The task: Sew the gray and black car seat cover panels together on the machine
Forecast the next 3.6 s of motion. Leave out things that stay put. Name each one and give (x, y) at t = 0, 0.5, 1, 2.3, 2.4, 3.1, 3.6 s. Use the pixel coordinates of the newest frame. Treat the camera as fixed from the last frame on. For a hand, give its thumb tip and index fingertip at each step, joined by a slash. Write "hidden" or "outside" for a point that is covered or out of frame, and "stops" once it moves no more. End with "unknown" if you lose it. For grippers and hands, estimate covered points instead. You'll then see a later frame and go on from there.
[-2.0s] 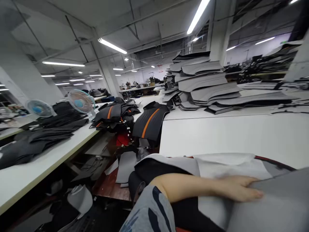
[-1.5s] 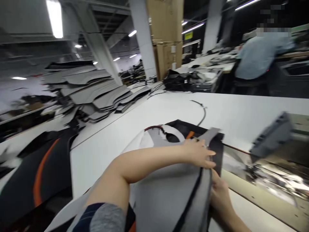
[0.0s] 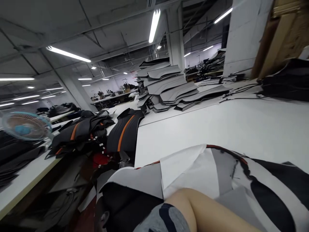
gray and black car seat cover: hidden (252, 225) outside outside outside outside outside

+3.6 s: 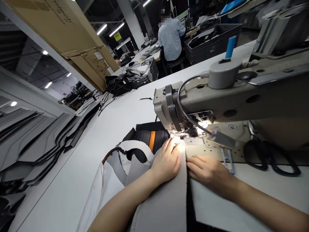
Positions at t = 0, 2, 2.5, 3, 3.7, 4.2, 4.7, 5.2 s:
gray and black car seat cover: (147, 180) hidden hidden (161, 159) (150, 180) (147, 175) (149, 177) (150, 178)
long white strip with dark edge: hidden hidden hidden outside (217, 194) (204, 200) hidden hidden
right hand: (190, 167)/(190, 171) outside unknown

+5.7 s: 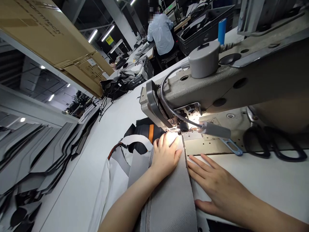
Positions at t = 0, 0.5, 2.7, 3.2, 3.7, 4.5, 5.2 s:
gray and black car seat cover: (150, 180) (150, 181) (145, 175) (147, 171) (148, 169) (146, 172) (142, 157)
right hand: (190, 202)/(184, 170) (185, 191)/(183, 168) (186, 192)/(179, 192) (184, 179)/(177, 175) (184, 186)/(178, 176) (196, 192)/(184, 187) (188, 166)/(181, 166)

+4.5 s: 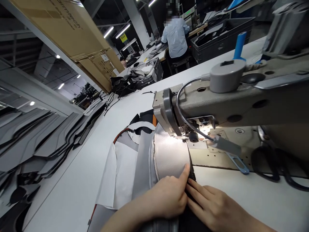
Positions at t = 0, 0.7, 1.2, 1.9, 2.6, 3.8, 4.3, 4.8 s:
gray and black car seat cover: (147, 174) (144, 158) (149, 168) (150, 173) (150, 168) (152, 170) (150, 173) (144, 175)
left hand: (183, 194)/(188, 165) (175, 170)/(183, 149) (172, 171)/(179, 152) (173, 171)/(183, 151) (177, 172)/(183, 153) (181, 155)/(185, 148) (165, 169)/(174, 153) (156, 199)/(153, 199)
right hand: (197, 204)/(184, 196) (190, 175)/(183, 174) (181, 185)/(173, 181) (186, 187)/(182, 170) (196, 180)/(183, 173) (200, 166)/(185, 161) (192, 181)/(183, 180) (210, 207)/(191, 198)

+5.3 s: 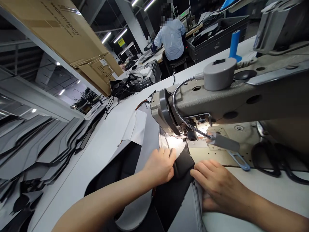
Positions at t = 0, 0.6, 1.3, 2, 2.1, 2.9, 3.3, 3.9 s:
gray and black car seat cover: (145, 174) (145, 174) (145, 169) (145, 170) (145, 172) (150, 169) (150, 166) (149, 171)
left hand: (171, 168)/(174, 153) (171, 162)/(181, 149) (172, 160)/(179, 159) (164, 162)/(177, 147) (164, 160)/(179, 147) (182, 153)/(188, 146) (178, 159)/(183, 149) (171, 154)/(176, 149)
right hand: (192, 200)/(197, 182) (198, 173)/(198, 179) (195, 164)/(184, 161) (202, 175)/(189, 170) (201, 178)/(183, 171) (191, 165)/(180, 156) (207, 178)/(190, 172) (188, 177)/(181, 172)

